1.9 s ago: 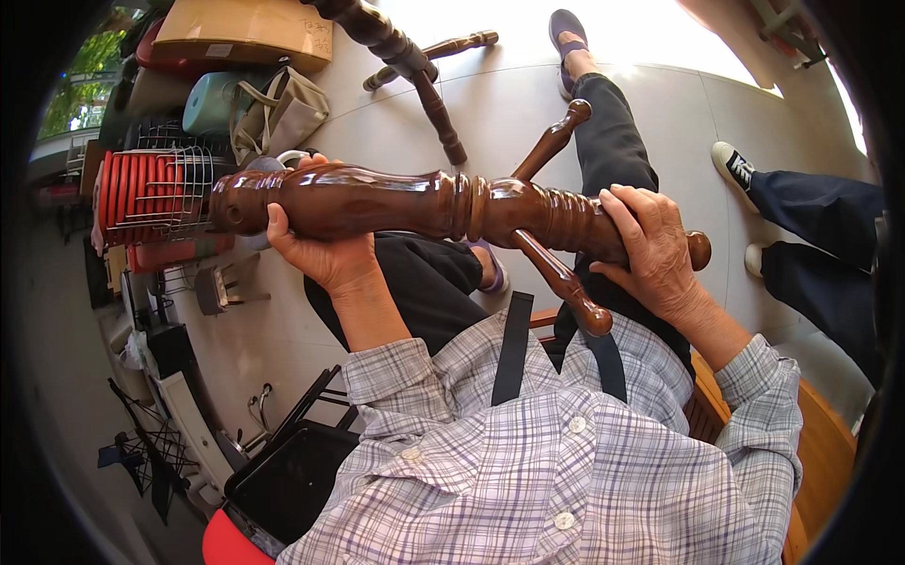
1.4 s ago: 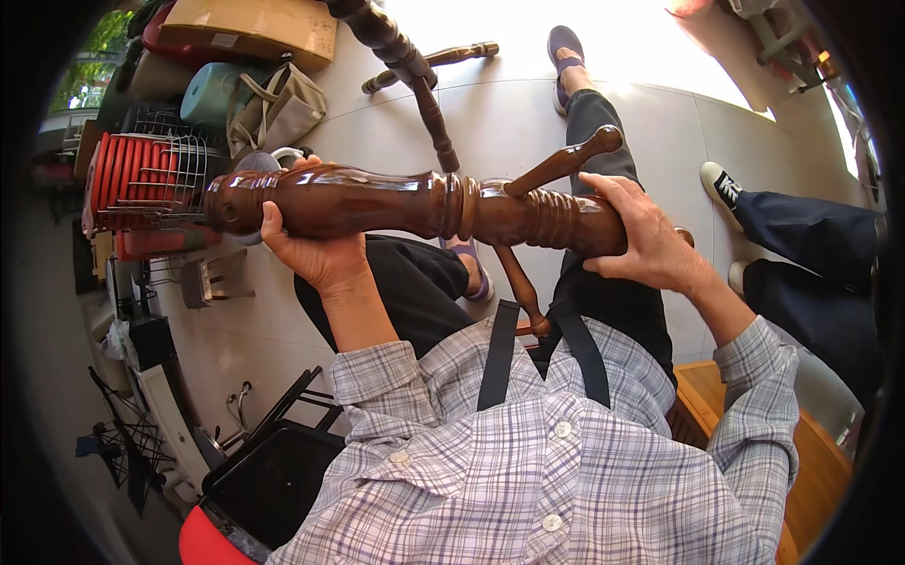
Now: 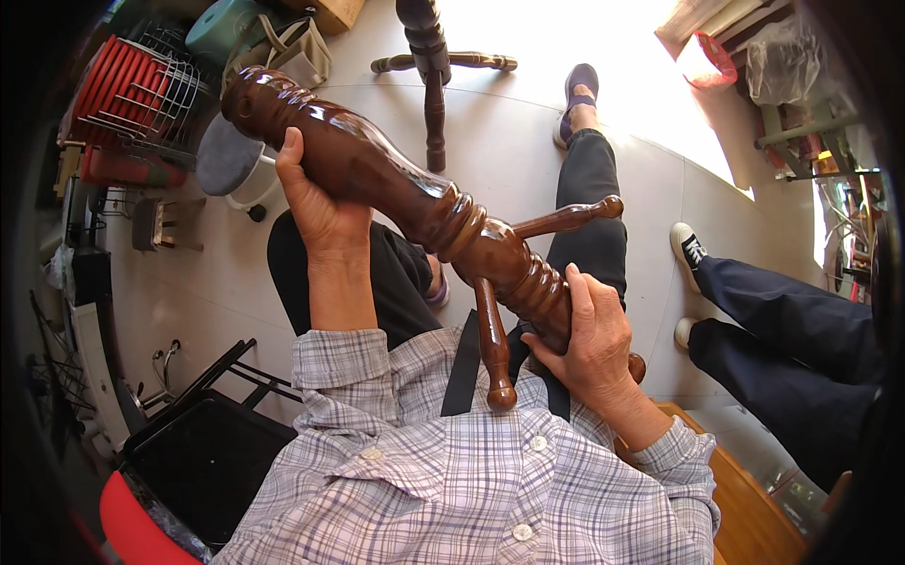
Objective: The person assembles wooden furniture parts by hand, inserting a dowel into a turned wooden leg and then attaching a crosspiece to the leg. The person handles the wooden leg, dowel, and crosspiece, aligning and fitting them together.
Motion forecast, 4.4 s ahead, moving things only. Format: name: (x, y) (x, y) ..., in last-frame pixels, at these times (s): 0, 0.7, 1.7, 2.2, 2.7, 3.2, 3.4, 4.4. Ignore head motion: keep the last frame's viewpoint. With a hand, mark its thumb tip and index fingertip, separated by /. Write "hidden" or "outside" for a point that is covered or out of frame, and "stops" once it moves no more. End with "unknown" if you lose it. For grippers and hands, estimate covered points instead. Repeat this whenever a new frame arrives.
left hand: (285, 135)/(313, 112) (262, 151)/(321, 110) (270, 157)/(320, 116) (276, 146)/(322, 108) (277, 142)/(324, 110) (274, 149)/(317, 107) (272, 146)/(320, 102) (324, 129)/(356, 125)
right hand: (531, 339)/(570, 270) (570, 317)/(577, 255) (537, 336)/(578, 263) (584, 321)/(540, 277) (543, 313)/(579, 244) (569, 332)/(551, 270) (570, 335)/(549, 274) (545, 320)/(563, 250)

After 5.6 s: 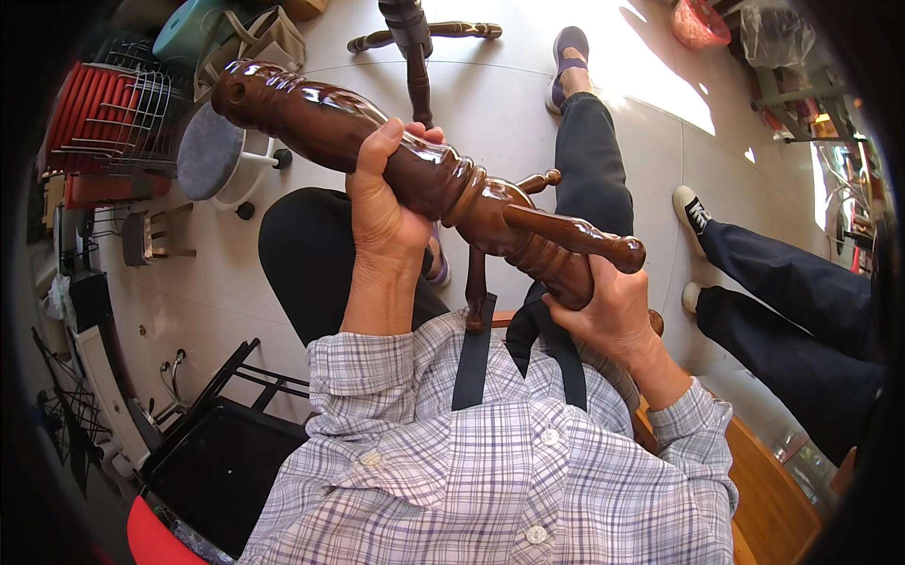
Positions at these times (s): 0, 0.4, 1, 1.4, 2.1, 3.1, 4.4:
long turned wooden post with pegs: (461, 192) (462, 190) (462, 190) (471, 192) (477, 188) (614, 181) (590, 139)
short turned wooden segment with pegs: hidden hidden hidden hidden hidden (275, 336) (313, 298)
left hand: (388, 123)/(410, 128) (393, 122)/(410, 126) (399, 123)/(411, 128) (414, 128)/(426, 131) (413, 120)/(426, 122) (500, 136)/(507, 84) (331, 295)/(319, 308)
right hand: (556, 298)/(572, 238) (558, 298)/(576, 238) (556, 300)/(571, 224) (560, 302)/(576, 230) (563, 295)/(585, 222) (740, 255)/(668, 170) (693, 227)/(650, 176)

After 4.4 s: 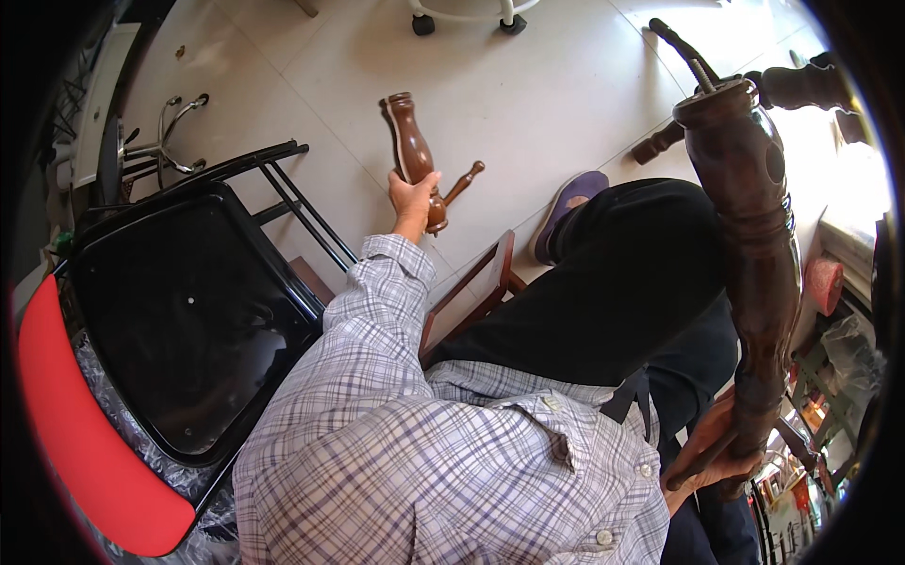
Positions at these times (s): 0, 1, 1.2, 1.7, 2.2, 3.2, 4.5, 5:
long turned wooden post with pegs: (764, 346) (762, 356) (746, 362) (727, 378) (750, 422) (817, 312) (800, 324) (821, 346)
short turned wooden segment with pegs: (416, 160) (356, 195) (361, 198) (357, 203) hidden hidden hidden hidden
wooden peg with screw tip: hidden hidden hidden hidden hidden hidden (775, 508) (809, 497)
left hand: (439, 174)/(409, 171) (374, 190)/(366, 201) (362, 200)/(347, 206) (405, 131)/(371, 108) (714, 370)/(781, 376) (797, 336)/(814, 308) (790, 359)/(794, 328) (814, 401)/(802, 371)
right hand: (755, 445)/(759, 394) (747, 460)/(755, 397) (752, 451)/(753, 394) (736, 460)/(740, 399) (740, 510)/(769, 441) (718, 367)/(727, 355) (809, 508)/(817, 470) (786, 483)/(788, 470)

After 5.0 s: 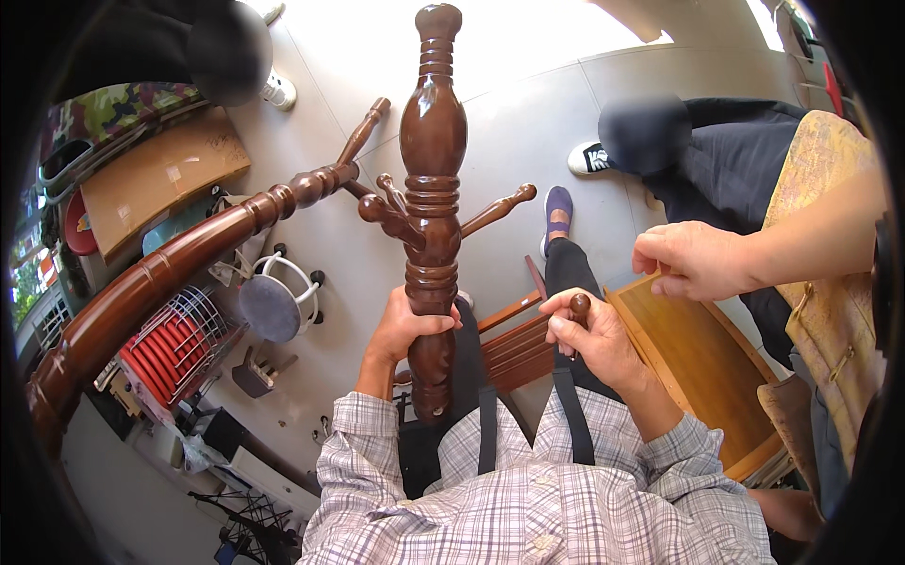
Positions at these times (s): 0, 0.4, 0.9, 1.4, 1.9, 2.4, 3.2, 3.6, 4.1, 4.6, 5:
long turned wooden post with pegs: (431, 275) (412, 277) (414, 238) (422, 195) (458, 182) (430, 200) (461, 253) (464, 248) (386, 283) (364, 341) (313, 416)
left hand: (448, 321)/(450, 293) (427, 330)/(439, 301) (429, 279)/(443, 265) (460, 248)/(461, 231) (511, 255)/(492, 233) (483, 270)/(465, 247) (515, 310)/(461, 263) (516, 321)/(467, 247) (495, 367)/(449, 280) (458, 398)/(411, 329) (412, 438)/(349, 366)
right hand: (556, 318)/(546, 308) (560, 292)/(545, 298) (558, 302)/(547, 269) (482, 372)/(452, 359) (508, 352)/(482, 340) (487, 383)/(475, 354) (452, 384)/(458, 276) (463, 343)/(477, 274) (452, 337)/(462, 251) (428, 378)/(414, 309) (428, 419)/(375, 375)

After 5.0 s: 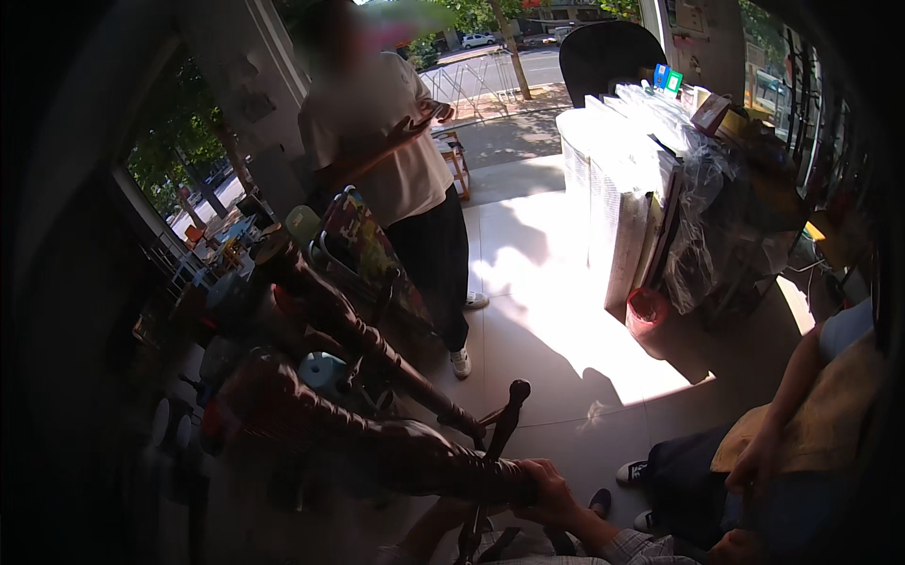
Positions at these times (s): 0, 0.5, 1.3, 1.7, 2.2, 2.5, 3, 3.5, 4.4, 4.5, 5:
long turned wooden post with pegs: (474, 476) (453, 515) (482, 547) (443, 530) (461, 523) (475, 515) (470, 521) (465, 535) (438, 532) (437, 536) (440, 540)
wooden peg with screw tip: (735, 483) (735, 483) (735, 483) (735, 483) (735, 483) (735, 483) (735, 483) (652, 527) (597, 500) (590, 507) (567, 510)
left hand: (512, 498)/(508, 462) (475, 539)/(474, 514) outside/(484, 546) (451, 546)/(456, 518) (464, 544)/(471, 515) (484, 536)/(487, 506) (476, 543)/(481, 513) (470, 555)/(478, 528) (460, 539)/(472, 535) (461, 537)/(470, 537) (475, 539)/(477, 541)
right hand: (513, 506)/(520, 464) (514, 534)/(509, 494) (505, 564)/(500, 545) (532, 549)/(545, 531) (507, 508)/(508, 496) (525, 499)/(522, 494) (535, 543)/(545, 521) (656, 522)/(662, 502) (598, 505)/(598, 502) (592, 510)/(589, 507) (563, 518)/(568, 511)

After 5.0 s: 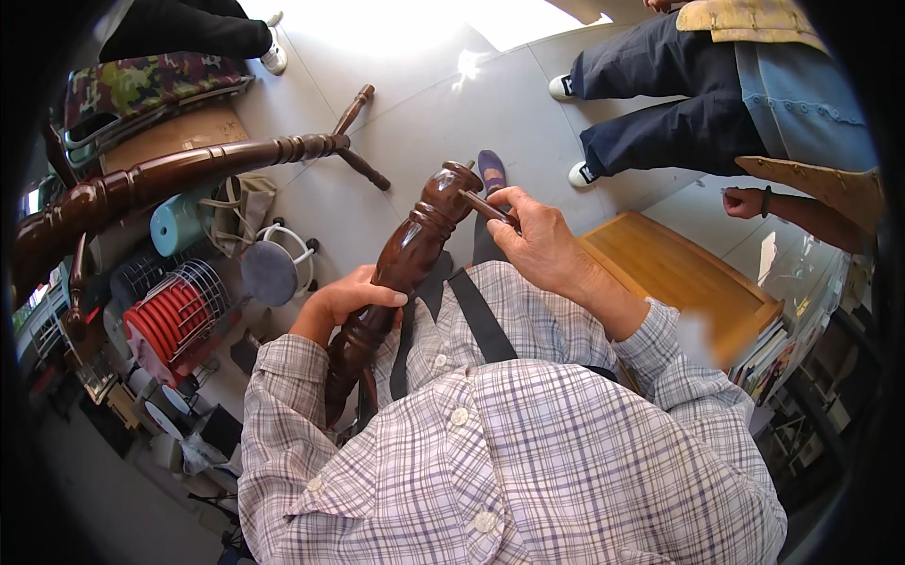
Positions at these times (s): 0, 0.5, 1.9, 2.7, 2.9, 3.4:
long turned wooden post with pegs: (365, 325) (371, 327) (363, 293) (350, 276) (348, 281) (380, 248)
wooden peg with screw tip: (495, 213) (497, 232) (473, 199) (420, 187) (416, 202) (516, 162)
left hand: (399, 299)/(406, 293) (409, 299)/(413, 293) (400, 278)/(397, 255) (372, 270)/(358, 242) (372, 274)/(362, 248) (406, 240)/(410, 233)
right hand: (495, 221)/(495, 204) (497, 232)/(499, 224) (467, 214)/(475, 193) (424, 195)/(426, 180) (424, 210)/(426, 197) (513, 165)/(515, 161)

